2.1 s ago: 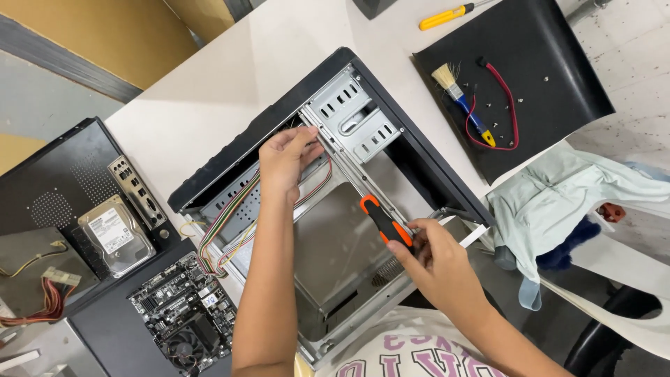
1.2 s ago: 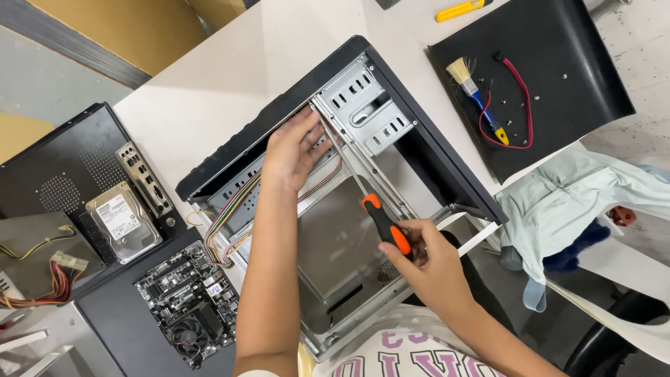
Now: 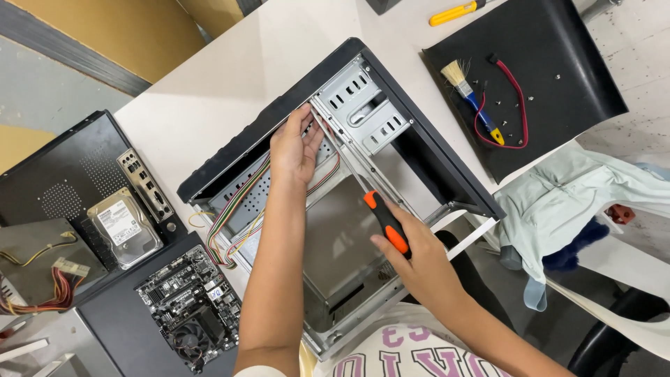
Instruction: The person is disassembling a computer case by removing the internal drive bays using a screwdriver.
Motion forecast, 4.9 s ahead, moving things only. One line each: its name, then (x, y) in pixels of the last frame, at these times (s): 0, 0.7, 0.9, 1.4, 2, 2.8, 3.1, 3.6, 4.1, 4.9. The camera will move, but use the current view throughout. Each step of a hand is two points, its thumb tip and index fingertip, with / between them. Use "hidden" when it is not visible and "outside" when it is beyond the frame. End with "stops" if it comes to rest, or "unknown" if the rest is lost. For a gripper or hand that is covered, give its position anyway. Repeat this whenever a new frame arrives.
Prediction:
orange and black screwdriver: (373, 200) (381, 197) (387, 200) (395, 198) (426, 198) (501, 246) (523, 219) (512, 217) (523, 226) (428, 202)
left hand: (307, 106)/(308, 106) (309, 103)/(304, 111) (310, 103)/(307, 110) (306, 102)/(308, 110) (321, 119)/(320, 124) (530, 94)/(523, 81) (518, 92)/(514, 90) (510, 95)/(507, 92) (516, 92)/(511, 82) (286, 156)/(282, 142)
right hand: (376, 238)/(383, 203) (389, 233)/(397, 209) (394, 234)/(401, 213) (406, 227)/(407, 211) (431, 238)/(438, 212) (511, 251)/(504, 237) (532, 230)/(530, 212) (522, 229)/(519, 211) (535, 238)/(533, 219) (439, 223)/(429, 210)

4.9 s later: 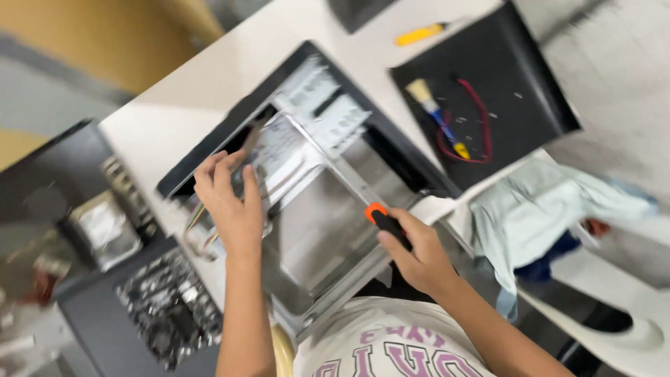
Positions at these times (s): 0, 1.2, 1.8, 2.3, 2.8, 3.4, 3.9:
orange and black screwdriver: (376, 214) (254, 252) (275, 263) (267, 287) (297, 285) stops
open black and silver computer case: (306, 180) (328, 174) (325, 182) (318, 179) (321, 183) stops
left hand: (246, 169)/(241, 156) (190, 208)/(142, 182) (161, 218)/(132, 205) (167, 268)/(135, 263) (180, 285)/(155, 262) (182, 278)/(157, 257) (185, 279)/(161, 258)
right hand: (383, 233)/(378, 221) (269, 266)/(262, 260) (290, 275)/(282, 268) (277, 295)/(274, 286) (305, 294)/(308, 284) (301, 293)/(300, 289) (303, 290)/(308, 273)

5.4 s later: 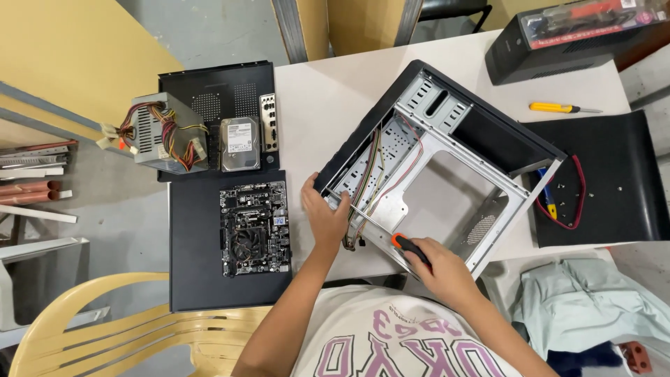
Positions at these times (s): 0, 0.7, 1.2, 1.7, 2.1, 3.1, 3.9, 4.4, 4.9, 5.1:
orange and black screwdriver: (399, 241) (400, 235) (396, 228) (381, 223) (383, 223) (382, 224) (381, 229) (379, 226) (385, 222) (386, 223)
open black and silver computer case: (434, 176) (434, 174) (433, 173) (430, 166) (428, 165) stops
left hand: (343, 195)/(318, 175) (341, 195)/(317, 176) (334, 191)/(312, 170) (332, 174)/(308, 154) (342, 177)/(329, 168) (339, 185)/(340, 179) (337, 184)/(337, 176) (332, 183)/(327, 171) (327, 185)/(321, 173) (325, 187)/(308, 171)
right hand: (406, 252)/(408, 245) (420, 259)/(428, 243) (408, 249)/(412, 231) (396, 244)/(397, 230) (396, 243)/(395, 226) (396, 248)/(408, 232) (391, 251)/(396, 245) (384, 248)/(389, 239) (398, 234)/(395, 227) (397, 244)/(399, 230)

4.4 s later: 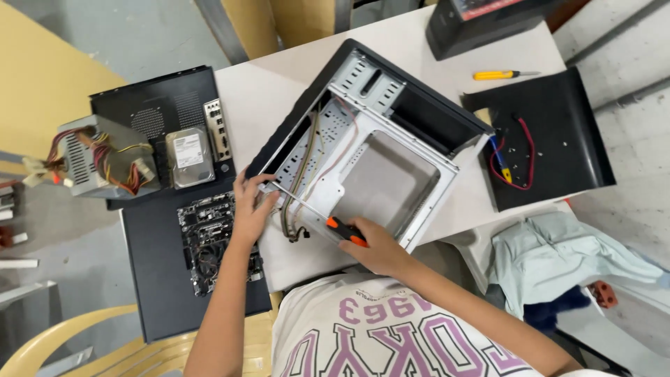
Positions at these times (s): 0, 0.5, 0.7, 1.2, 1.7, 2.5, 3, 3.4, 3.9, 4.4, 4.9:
orange and black screwdriver: (333, 223) (338, 218) (339, 219) (332, 221) (332, 220) (328, 214) (327, 231) (320, 228) (328, 220) stops
left hand: (279, 188)/(273, 175) (277, 190)/(269, 178) (276, 192)/(256, 178) (283, 187)/(251, 167) (273, 183)/(261, 183) (290, 186)/(276, 178) (326, 227)/(332, 222) (332, 243)/(337, 220) (325, 221)/(332, 210) (255, 172)/(260, 170) (248, 175)/(256, 171)
right hand: (339, 245)/(346, 234) (350, 229)/(350, 221) (351, 239)/(354, 223) (347, 245)/(352, 227) (339, 234)/(353, 232) (346, 225)/(349, 218) (349, 235)/(343, 226) (339, 252)/(344, 238) (350, 247)/(355, 229) (347, 244)/(343, 231) (346, 248)/(347, 229)

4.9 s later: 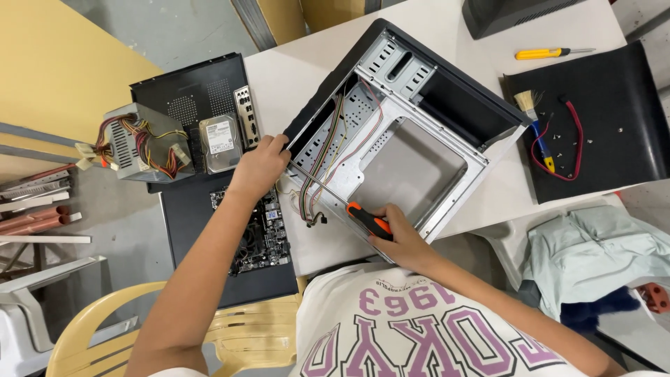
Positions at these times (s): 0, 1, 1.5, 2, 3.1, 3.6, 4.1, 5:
orange and black screwdriver: (354, 209) (402, 204) (423, 226) (430, 229) (435, 226) (389, 189) (395, 163) (425, 128)
open black and silver computer case: (398, 141) (393, 144) (393, 144) (393, 144) (393, 144) (393, 144) (390, 140) (403, 177)
small silver screw: hidden hidden (451, 210) (510, 198) hidden hidden hidden hidden
left hand: (276, 161)/(283, 158) (375, 193)/(373, 189) (445, 209)/(445, 210) (446, 208)/(452, 211) (440, 213)/(443, 203) (394, 188)/(392, 165) (298, 171)/(280, 152) (299, 227)/(283, 206)
right hand: (371, 237)/(373, 218) (413, 228)/(409, 212) (453, 219)/(455, 206) (513, 203)/(507, 205) (520, 202)/(511, 202) (413, 219)/(412, 205) (416, 186)/(413, 182) (457, 132)/(448, 120)

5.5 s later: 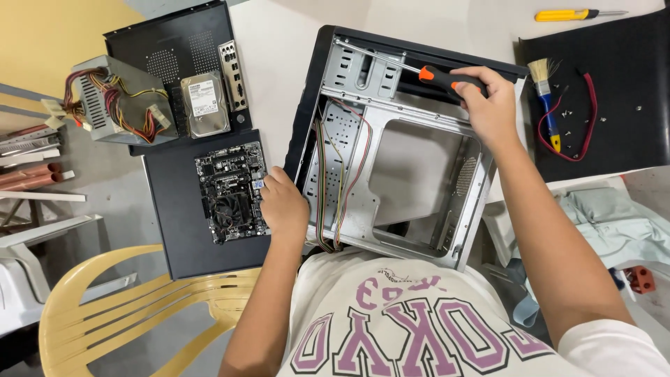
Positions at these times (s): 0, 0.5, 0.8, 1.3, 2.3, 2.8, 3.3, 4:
orange and black screwdriver: (427, 74) (425, 77) (426, 76) (426, 74) (431, 71) (432, 67) (441, 61) (438, 63)
left hand: (286, 192)/(274, 174) (287, 190)/(272, 170) (285, 188)/(272, 170) (287, 192)/(272, 170) (283, 183)/(273, 171) (433, 94)/(464, 72) (447, 74)/(457, 54) (456, 77)/(457, 51)
right hand: (459, 85)/(451, 72) (456, 91)/(452, 75) (457, 92)/(452, 77) (458, 89)/(452, 77) (458, 92)/(454, 71) (451, 90)/(461, 73) (479, 56)/(477, 66) (476, 60)/(477, 68)

